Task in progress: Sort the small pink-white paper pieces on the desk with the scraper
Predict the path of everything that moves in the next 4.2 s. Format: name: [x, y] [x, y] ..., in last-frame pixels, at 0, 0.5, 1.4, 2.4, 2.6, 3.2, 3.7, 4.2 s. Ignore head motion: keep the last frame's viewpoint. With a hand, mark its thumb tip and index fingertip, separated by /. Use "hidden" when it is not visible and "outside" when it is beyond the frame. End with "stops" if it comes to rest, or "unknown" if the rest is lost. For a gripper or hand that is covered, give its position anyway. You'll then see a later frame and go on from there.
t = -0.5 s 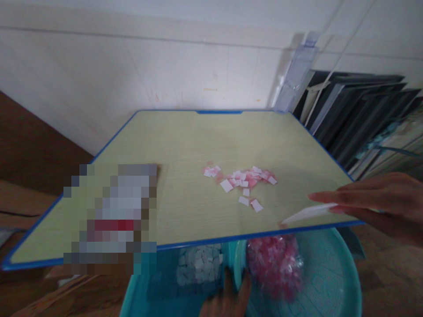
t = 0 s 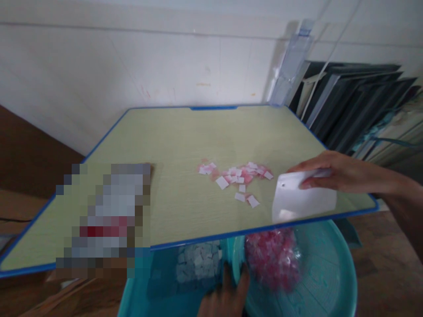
white plastic scraper: [303, 196] [291, 188] [308, 201] [288, 187] [271, 201] [233, 205] [260, 177] [238, 192]
small white paper piece: [252, 201] [251, 201] [266, 209] [229, 214] [229, 214] [229, 214] hidden hidden
small white paper piece: [222, 182] [222, 182] [222, 182] [222, 182] [222, 182] [222, 182] [222, 182] [214, 200]
right hand: [300, 185]/[284, 178] [304, 183]/[284, 171] [333, 196]/[306, 185] [300, 185]/[276, 176] [284, 198]/[260, 188] [245, 200]/[224, 190] [272, 171]/[250, 163] [250, 181]/[229, 174]

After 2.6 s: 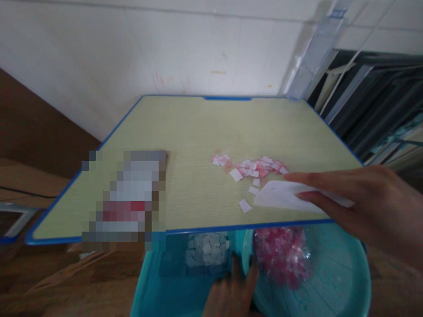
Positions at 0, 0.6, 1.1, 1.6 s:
white plastic scraper: [292, 196] [251, 197] [282, 171] [256, 184]
small white paper piece: [236, 174] [236, 174] [236, 174] [227, 191]
left hand: outside/[254, 261] [234, 287]/[254, 263] [233, 287]/[253, 263] [237, 282]/[253, 261]
right hand: [307, 194]/[280, 182] [264, 192]/[242, 182] [296, 165]/[271, 155] [270, 173]/[247, 165]

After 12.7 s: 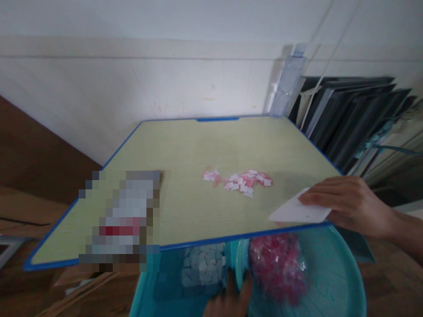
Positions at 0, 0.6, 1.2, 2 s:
white plastic scraper: [301, 209] [299, 178] [296, 199] [302, 194]
right hand: [317, 205]/[307, 204] [297, 178]/[295, 176] [292, 201]/[289, 195] [308, 193]/[307, 196]

